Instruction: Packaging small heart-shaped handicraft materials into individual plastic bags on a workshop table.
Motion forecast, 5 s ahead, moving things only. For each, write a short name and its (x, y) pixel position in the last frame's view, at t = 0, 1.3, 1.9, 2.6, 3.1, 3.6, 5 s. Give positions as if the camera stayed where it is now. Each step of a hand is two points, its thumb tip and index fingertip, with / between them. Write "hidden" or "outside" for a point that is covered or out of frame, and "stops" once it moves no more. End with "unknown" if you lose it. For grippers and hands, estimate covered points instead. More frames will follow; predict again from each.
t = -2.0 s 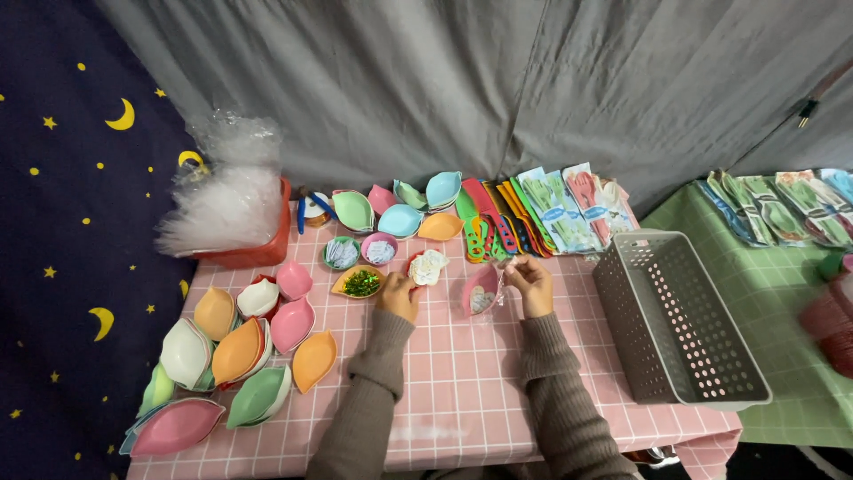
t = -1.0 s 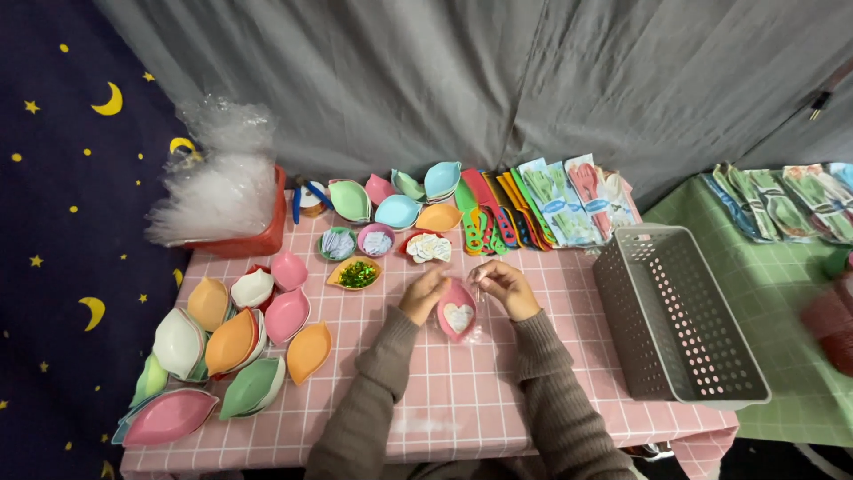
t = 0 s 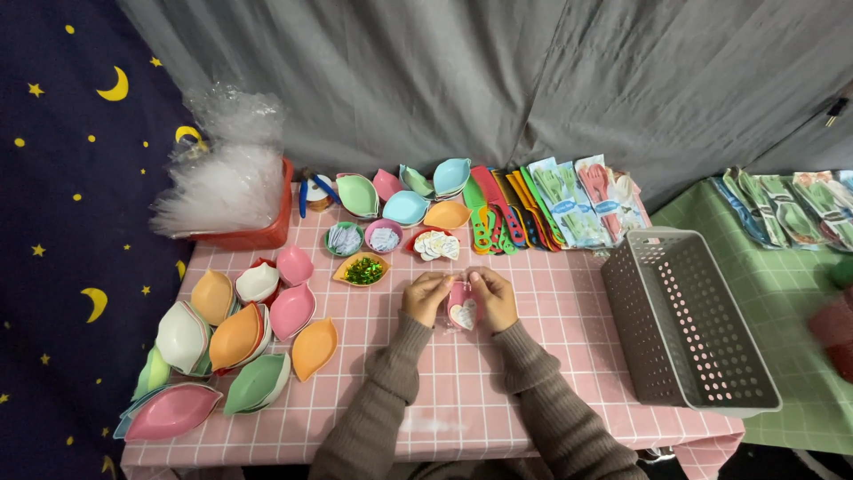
clear bag holding pink dish and heart tag: (461, 307) (460, 315) (459, 318) (459, 320) stops
left hand: (453, 279)/(455, 276) (462, 292)/(460, 285) (459, 289)/(458, 281) (451, 290)/(454, 279) (450, 291)/(455, 279) (459, 287)/(443, 266) (460, 295)/(462, 287)
right hand: (471, 269)/(462, 271) (468, 278)/(457, 282) (461, 285)/(456, 286) (457, 289)/(451, 290) (451, 293)/(446, 295) (462, 279)/(448, 284) (462, 296)/(463, 281)

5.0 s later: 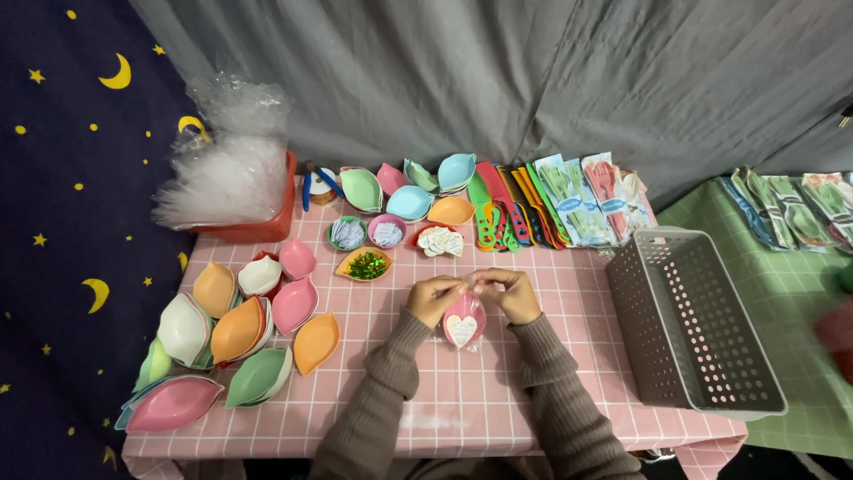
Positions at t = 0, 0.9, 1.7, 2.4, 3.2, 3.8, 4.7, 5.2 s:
clear bag holding pink dish and heart tag: (464, 323) (454, 331) (399, 368) (394, 358) (439, 327) (445, 324) (443, 323) (437, 327)
shiny twist tie: hidden hidden hidden (370, 263) (449, 292) (456, 292) (455, 293) (447, 292)
left hand: (464, 291)/(466, 284) (468, 299)/(466, 292) (412, 334)/(410, 333) (401, 321)/(402, 322) (450, 293)/(447, 285) (453, 293)/(457, 288) (454, 293)/(456, 287) (447, 290)/(440, 271)
right hand: (466, 293)/(467, 278) (459, 297)/(459, 291) (379, 261)/(378, 260) (376, 265)/(372, 261) (452, 300)/(450, 278) (454, 296)/(460, 280) (451, 293)/(461, 284) (443, 295)/(448, 281)

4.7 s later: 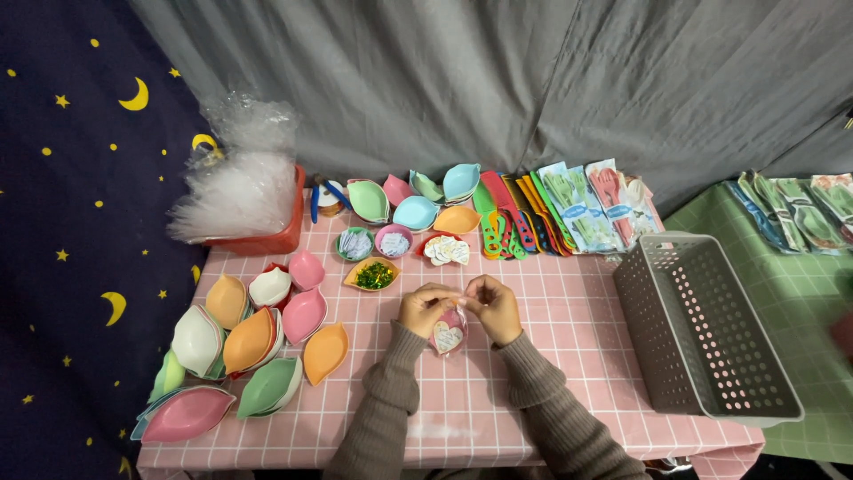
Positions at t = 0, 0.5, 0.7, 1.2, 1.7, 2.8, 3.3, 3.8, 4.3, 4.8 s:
clear bag holding pink dish and heart tag: (448, 331) (442, 335) (438, 342) (441, 332) (452, 332) (451, 354) (454, 360) (455, 355) (459, 337) (457, 336)
left hand: (459, 300)/(460, 294) (452, 298)/(445, 278) (456, 311)/(447, 278) (447, 296)/(443, 283) (451, 298)/(450, 295) (449, 306)/(450, 304) (456, 318)/(457, 314) (442, 330)/(458, 309) (463, 305)/(459, 292) (459, 302)/(455, 292)
right hand: (455, 300)/(465, 291) (448, 303)/(452, 288) (446, 315)/(445, 300) (448, 301)/(450, 295) (456, 295)/(458, 291) (450, 310)/(454, 318) (452, 317)/(455, 324) (454, 314)/(455, 319) (458, 295)/(460, 284) (456, 292)/(457, 283)

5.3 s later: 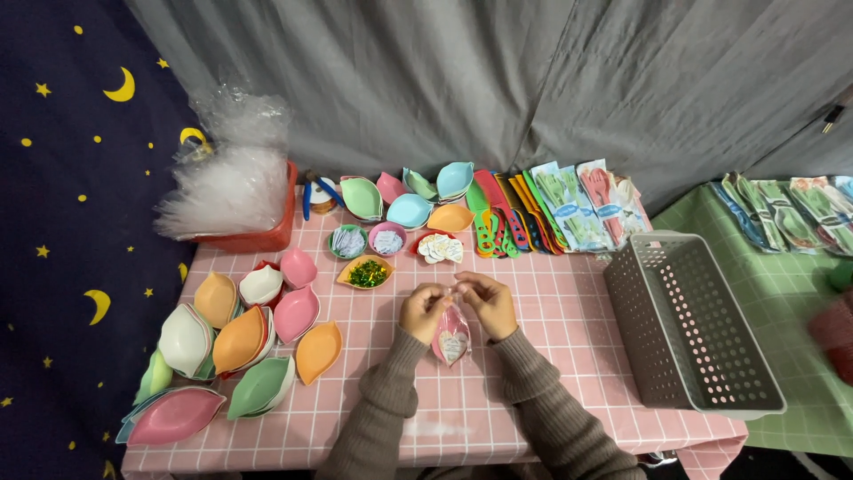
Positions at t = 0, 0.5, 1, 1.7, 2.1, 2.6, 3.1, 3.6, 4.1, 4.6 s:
clear bag holding pink dish and heart tag: (452, 336) (448, 324) (449, 324) (632, 321) (613, 343) (592, 343) (674, 266) (642, 261) (642, 270) (639, 269)
gray perforated plastic basket: (692, 321) (692, 321) (692, 321) (692, 321) (697, 316) (670, 311) (665, 320) stops
right hand: (456, 284)/(454, 272) (442, 303)/(443, 288) (442, 309)/(451, 286) (648, 307)/(661, 302) (624, 330)/(632, 326) (601, 327)/(607, 316) (690, 264)/(704, 254) (650, 261)/(656, 241) (656, 270)/(647, 263) (642, 277)/(639, 254)

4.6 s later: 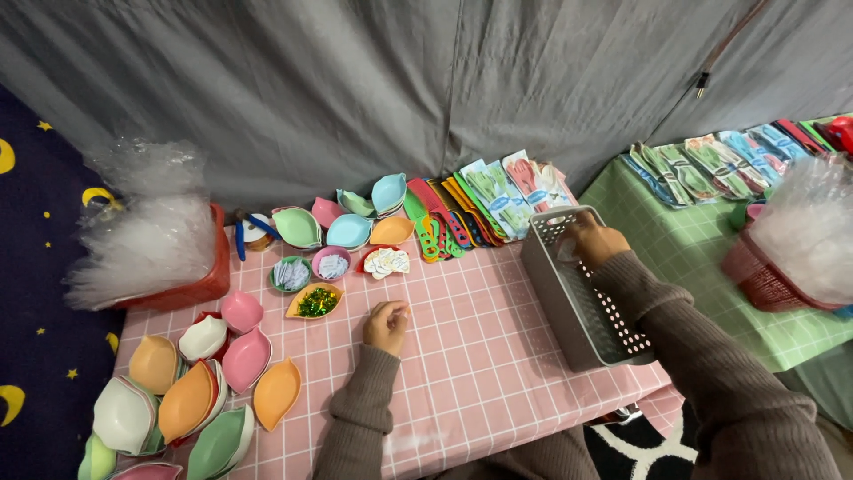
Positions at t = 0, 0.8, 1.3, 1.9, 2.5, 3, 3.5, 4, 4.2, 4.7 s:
empty clear plastic bag: hidden hidden hidden hidden hidden (133, 256) (244, 284) (412, 322) (424, 351) (419, 355)
left hand: (403, 316)/(407, 306) (398, 314)/(402, 307) (397, 317)/(398, 309) (292, 305)/(291, 299) (132, 266)/(134, 277) (121, 274)/(108, 277) (213, 282)/(178, 280) (400, 302)/(391, 284) (416, 316)/(409, 304) (409, 319)/(400, 312)
right hand: (573, 253)/(567, 233) (612, 235)/(605, 217) (435, 290)/(434, 265) (408, 320)/(418, 285) (407, 322)/(416, 288) (408, 324)/(417, 289) (412, 321)/(417, 288) (425, 291)/(421, 270) (412, 306)/(414, 288) (414, 306)/(421, 305)

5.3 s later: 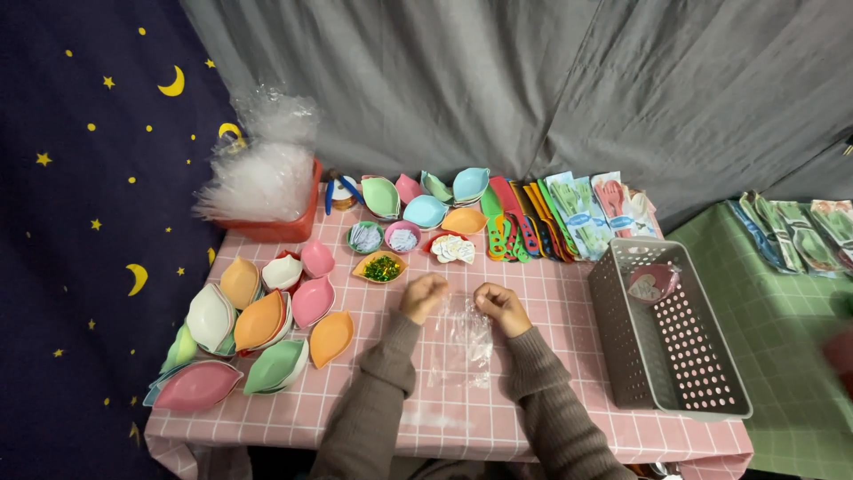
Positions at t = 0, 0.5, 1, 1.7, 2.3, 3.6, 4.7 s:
empty clear plastic bag: (461, 340) (457, 332) (462, 331) (475, 342) (465, 337) (446, 330) (467, 333)
pink leaf-shaped dish: (316, 257) (314, 257) (332, 239) (460, 286) (441, 281) (439, 274) (445, 280)
left hand: (449, 286)/(448, 287) (307, 259)/(290, 245) (309, 249)/(309, 242) (451, 269)/(461, 260) (433, 273)/(431, 258) (430, 265)/(430, 249) (445, 272)/(438, 257)
right hand: (472, 294)/(473, 300) (472, 294)/(471, 299) (472, 294)/(471, 298) (469, 301)/(467, 299) (477, 286)/(471, 288) (462, 277)/(461, 277) (471, 284)/(474, 278)

